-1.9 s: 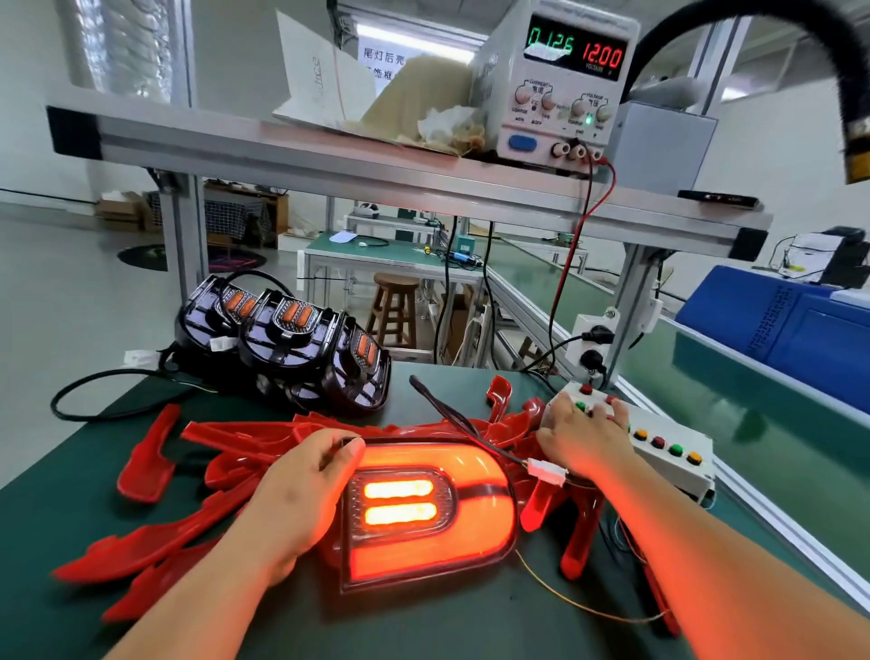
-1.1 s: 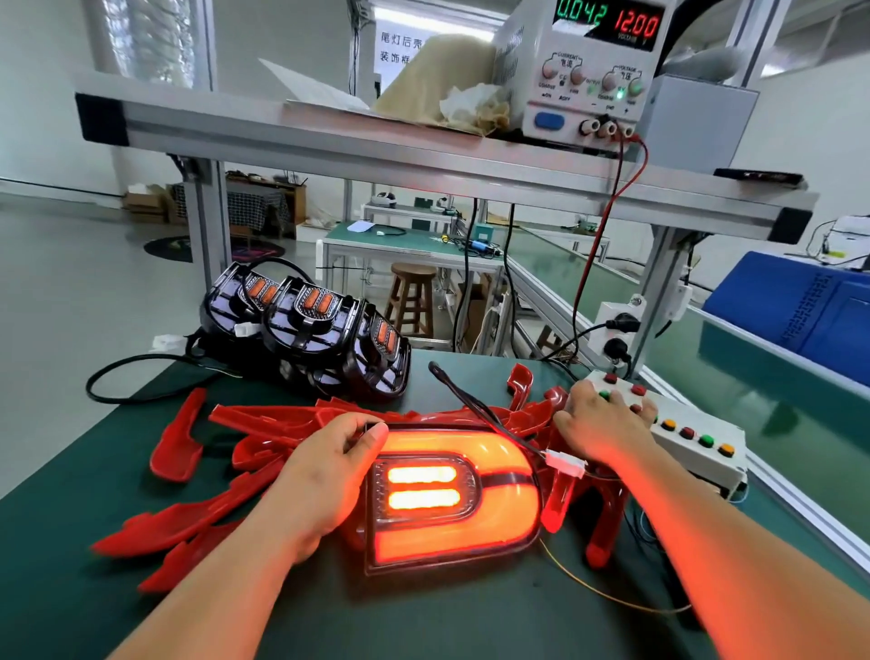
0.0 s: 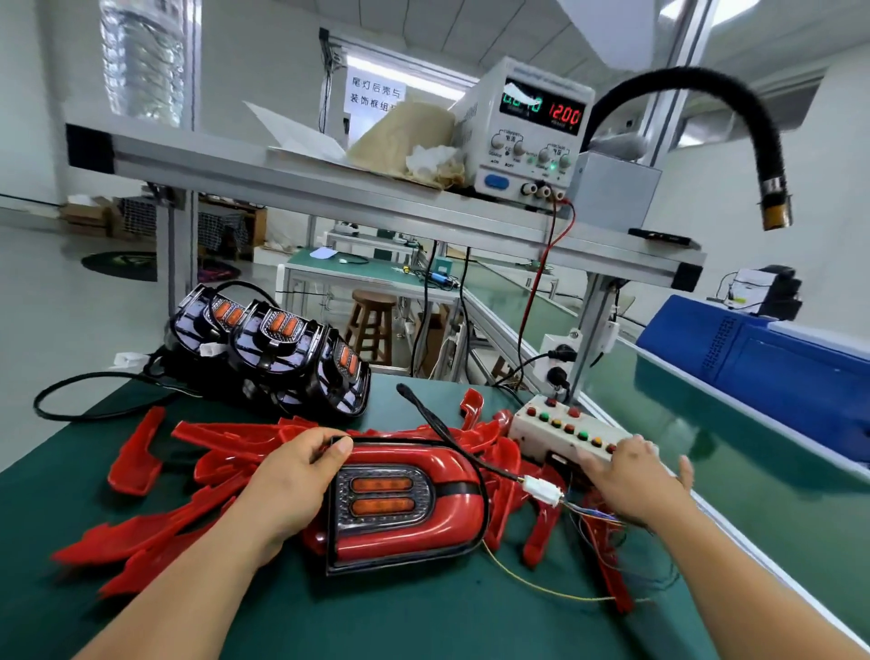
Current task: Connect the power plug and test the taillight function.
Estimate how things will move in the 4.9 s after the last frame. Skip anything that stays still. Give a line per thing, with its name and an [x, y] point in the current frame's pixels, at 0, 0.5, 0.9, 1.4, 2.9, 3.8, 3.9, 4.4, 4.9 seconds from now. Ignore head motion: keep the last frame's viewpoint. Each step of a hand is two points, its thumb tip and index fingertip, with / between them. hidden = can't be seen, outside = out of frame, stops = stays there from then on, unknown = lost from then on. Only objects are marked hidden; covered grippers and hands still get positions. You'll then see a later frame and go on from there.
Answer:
left hand: [346, 434]/[356, 441] [344, 433]/[355, 443] [345, 434]/[357, 440] [345, 435]/[357, 441] [344, 434]/[355, 436] [344, 435]/[355, 437] [344, 436]/[355, 437] [344, 433]/[355, 433] [349, 434]/[345, 415]
right hand: [580, 444]/[612, 453] [568, 458]/[610, 453] [567, 448]/[604, 448] [505, 423]/[528, 412] [498, 421]/[519, 433] [498, 434]/[516, 428] [498, 434]/[516, 429] [498, 436]/[515, 432] [519, 405]/[540, 414]

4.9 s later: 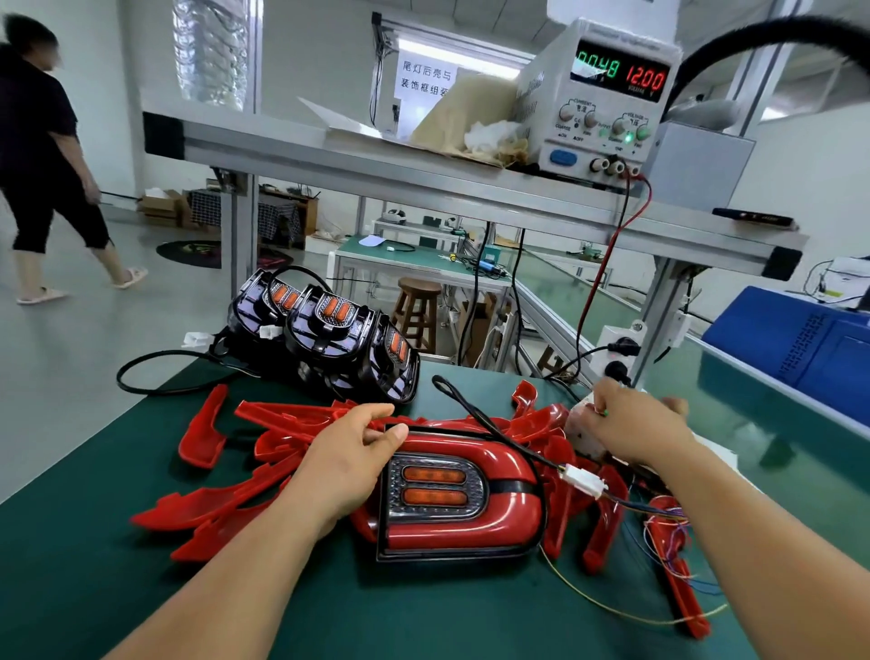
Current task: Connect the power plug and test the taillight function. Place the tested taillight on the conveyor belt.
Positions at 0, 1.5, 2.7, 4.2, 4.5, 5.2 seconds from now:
red taillight with black cable: [458, 497] [481, 520] [481, 520] [468, 484] [503, 351] [482, 335]
white plug with colored wires: [586, 482] [589, 442] [568, 446] hidden hidden hidden
left hand: [401, 421]/[397, 401] [579, 439]/[578, 419] [585, 454]/[561, 441] [292, 343]/[298, 332] [355, 384]/[349, 371] [444, 343]/[421, 310]
right hand: [578, 400]/[602, 411] [579, 440]/[586, 449] [571, 450]/[573, 468] [520, 473]/[514, 433] [569, 377]/[535, 354] [578, 387]/[544, 383]

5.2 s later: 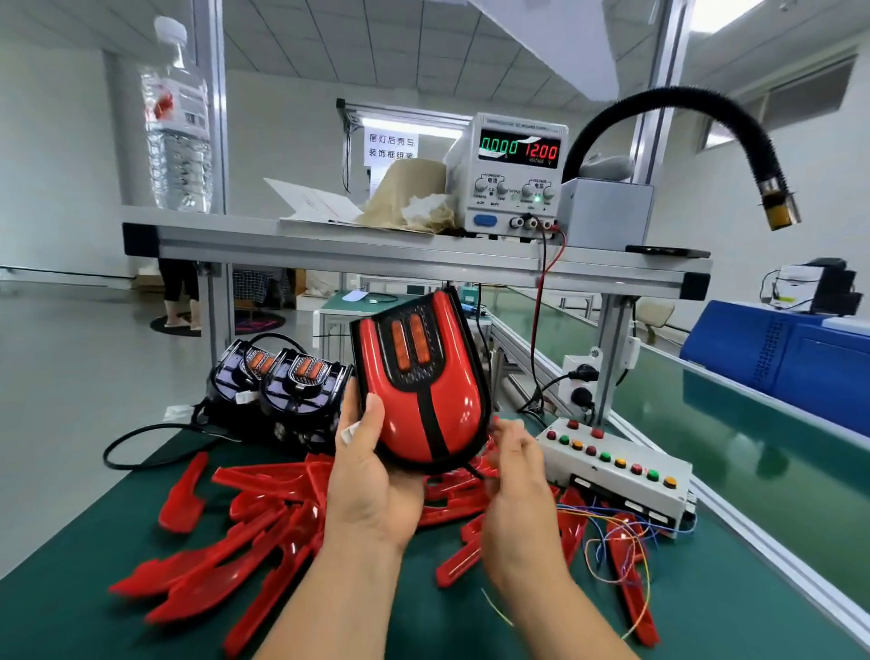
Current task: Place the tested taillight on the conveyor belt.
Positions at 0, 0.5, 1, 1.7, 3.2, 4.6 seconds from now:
red taillight with black cable: [419, 381] [471, 400] [673, 447] outside outside hidden
left hand: [379, 393]/[367, 365] [431, 408]/[454, 394] [615, 419]/[618, 416] [828, 470]/outside [860, 434]/outside unknown
right hand: [499, 418]/[481, 417] [579, 416]/[571, 409] [725, 445]/[685, 456] outside outside unknown

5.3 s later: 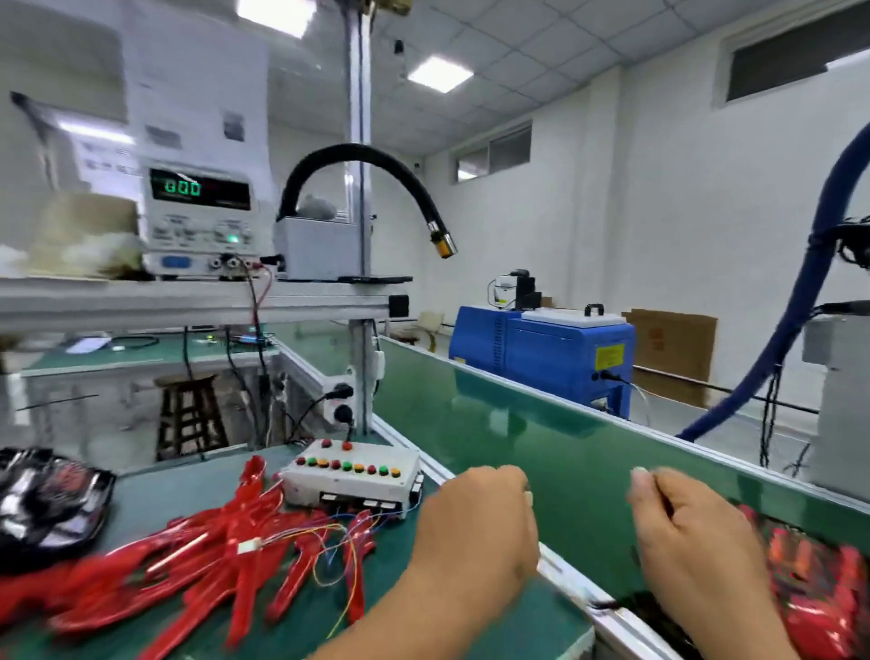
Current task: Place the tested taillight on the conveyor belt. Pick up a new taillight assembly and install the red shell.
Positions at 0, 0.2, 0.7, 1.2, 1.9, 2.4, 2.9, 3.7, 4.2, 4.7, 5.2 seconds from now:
black taillight assembly with exposed LED board: [57, 506] [57, 506] [57, 506] [57, 506] [66, 499] [71, 465] [123, 498] [55, 577] outside outside outside
curved red shell piece: hidden outside outside outside outside outside outside outside outside outside [85, 579]
left hand: [519, 482]/[513, 485] [375, 456]/[376, 451] [48, 546]/[63, 569] [60, 604]/[66, 627] [21, 512]/outside [4, 497]/outside [67, 547]/[67, 551] outside outside outside outside
right hand: [632, 472]/[643, 525] [413, 441]/[430, 486] [63, 526]/[68, 565] [74, 583]/[73, 615] [68, 584]/[78, 612] [73, 581]/[80, 616] [155, 497]/[118, 529] [120, 519]/[66, 555] [116, 532]/[53, 599] outside [194, 506]/[190, 512]

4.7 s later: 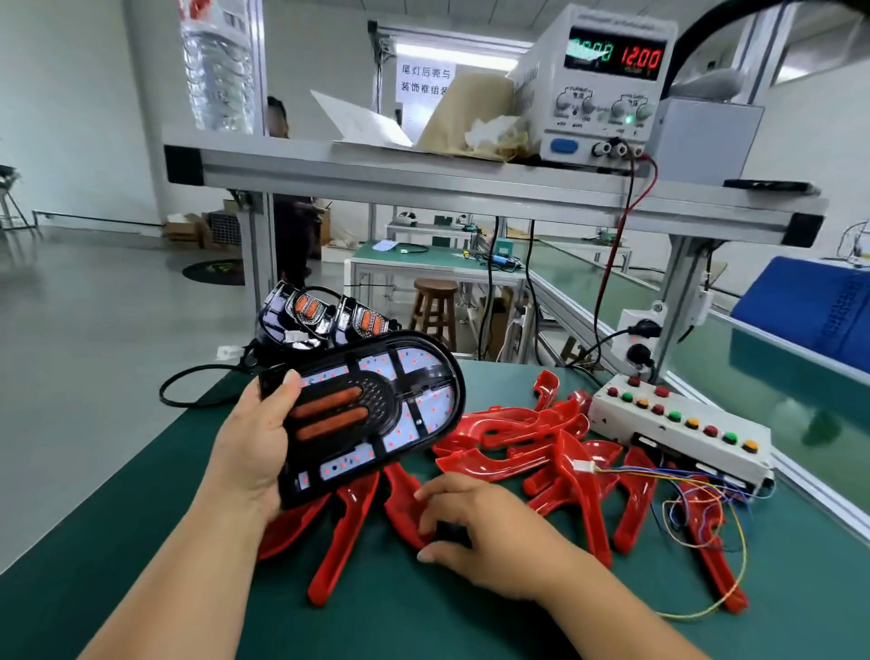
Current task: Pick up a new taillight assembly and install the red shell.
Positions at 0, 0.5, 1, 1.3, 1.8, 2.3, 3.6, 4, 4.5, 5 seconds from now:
black taillight assembly with exposed LED board: [362, 412] [366, 419] [443, 441] [450, 444] [456, 437] [450, 431] [458, 456] stops
curved red shell piece: [405, 504] [518, 444] [467, 478] [470, 478] [478, 469] [476, 462] [479, 497] [477, 493] [493, 490] [480, 485]
left hand: [298, 370]/[323, 363] [308, 374]/[319, 367] [386, 393]/[396, 381] [394, 398]/[400, 385] [392, 391]/[403, 380] [378, 387]/[387, 377] [408, 403]/[408, 398] [408, 404]/[406, 390] [418, 408]/[413, 389] [403, 403]/[404, 391]
right hand: [417, 547]/[416, 523] [583, 409]/[582, 414] [531, 430]/[524, 444] [514, 436]/[520, 438] [528, 423]/[515, 434] [529, 430]/[530, 409] [493, 452]/[516, 432] [495, 451]/[528, 437] [506, 438]/[528, 418] [496, 441]/[529, 426]

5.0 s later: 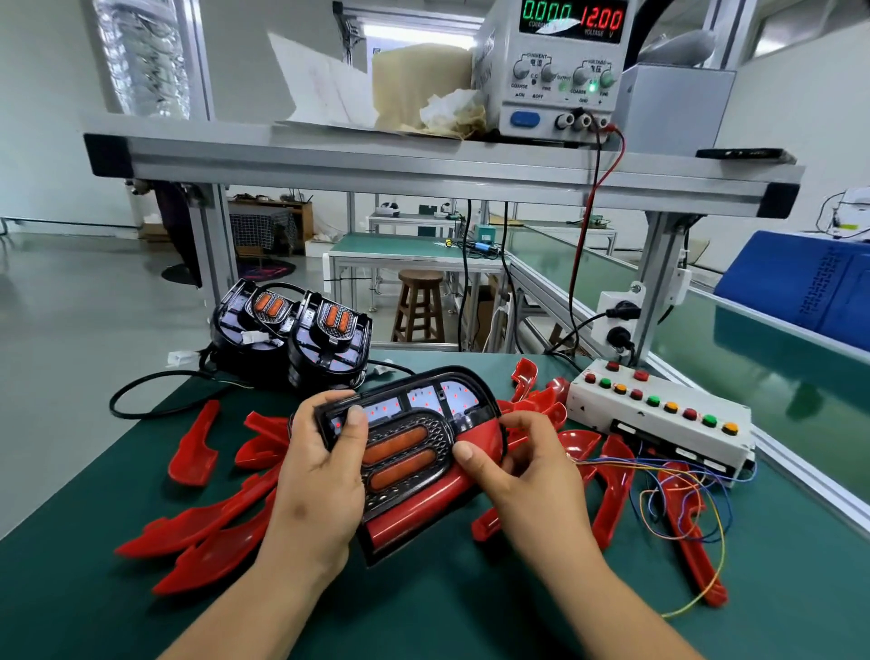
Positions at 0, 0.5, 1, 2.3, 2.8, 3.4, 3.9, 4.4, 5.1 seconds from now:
black taillight assembly with exposed LED board: [409, 456] [445, 426] [455, 402] [403, 432] [309, 374] [308, 375] [276, 367] [264, 366] [412, 453]
curved red shell piece: [435, 493] [456, 467] [454, 454] [408, 477] [334, 400] [331, 402] [303, 388] [297, 384] [412, 500]
curved red shell piece: [488, 524] [488, 524] [488, 524] [488, 524] [500, 526] [538, 425] [457, 419] [457, 419] hidden
curved red shell piece: [287, 592] [287, 592] [287, 592] [287, 592] [287, 592] [287, 592] [287, 592] [233, 535] [412, 402]
left hand: [355, 405]/[356, 393] [379, 399]/[349, 366] [393, 451]/[403, 403] [331, 384]/[386, 413] [219, 356]/[280, 364] [224, 363]/[290, 363] [196, 360]/[249, 362] [177, 362]/[238, 358] [368, 406]/[377, 384]
right hand: [455, 442]/[494, 422] [497, 416]/[476, 407] [498, 434]/[486, 387] [465, 444]/[454, 405] [502, 543]/[472, 524] [598, 390]/[590, 390] [491, 423]/[493, 385] [332, 515]/[319, 510] [486, 399]/[469, 417]

